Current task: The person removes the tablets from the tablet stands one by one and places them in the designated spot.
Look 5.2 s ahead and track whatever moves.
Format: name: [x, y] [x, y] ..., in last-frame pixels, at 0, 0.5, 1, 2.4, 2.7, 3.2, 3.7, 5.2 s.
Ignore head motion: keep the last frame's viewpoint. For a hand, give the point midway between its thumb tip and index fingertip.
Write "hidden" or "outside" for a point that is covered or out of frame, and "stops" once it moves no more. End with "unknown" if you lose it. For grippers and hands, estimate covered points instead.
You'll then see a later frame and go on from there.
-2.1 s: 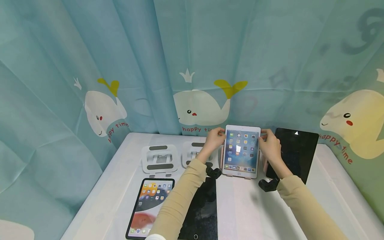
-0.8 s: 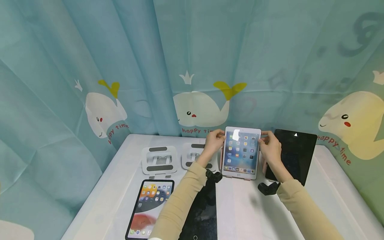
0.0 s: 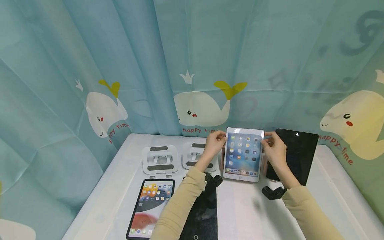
white tablet with lit screen: [243, 155] [245, 161] [244, 170] [244, 200] [244, 205] [245, 208] [244, 210] [245, 212]
left hand: [227, 136] [228, 142] [227, 151] [224, 177] [224, 182] [225, 184] [225, 187] [226, 191]
right hand: [265, 137] [266, 143] [265, 152] [262, 177] [262, 182] [263, 186] [263, 189] [261, 190]

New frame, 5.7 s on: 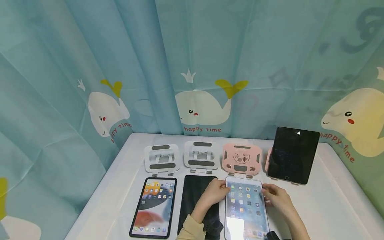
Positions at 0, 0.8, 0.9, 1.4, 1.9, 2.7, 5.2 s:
left hand: [225, 191] [235, 187] [238, 187] [247, 180] [256, 174] [262, 160] [278, 135]
right hand: [263, 189] [269, 190] [271, 190] [280, 191] [292, 184] [309, 171] unknown

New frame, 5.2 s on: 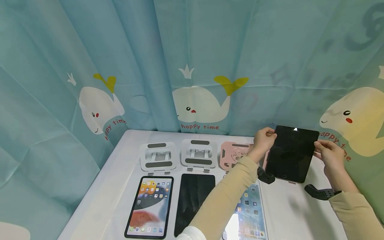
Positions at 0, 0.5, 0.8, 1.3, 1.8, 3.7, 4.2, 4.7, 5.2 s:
black tablet with dark screen: [292, 154] [293, 154] [293, 155] [296, 156] [298, 163] [304, 201] [303, 207] [301, 211] [300, 213]
left hand: [277, 134] [278, 134] [278, 135] [280, 137] [281, 142] [283, 176] [281, 182] [278, 188] [277, 192]

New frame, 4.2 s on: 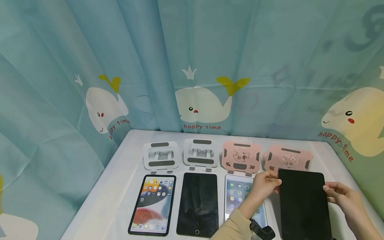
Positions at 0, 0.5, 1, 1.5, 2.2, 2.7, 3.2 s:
black tablet with dark screen: [304, 206] [302, 210] [301, 212] [300, 213] stops
left hand: [282, 181] [279, 187] [279, 191] [277, 191] stops

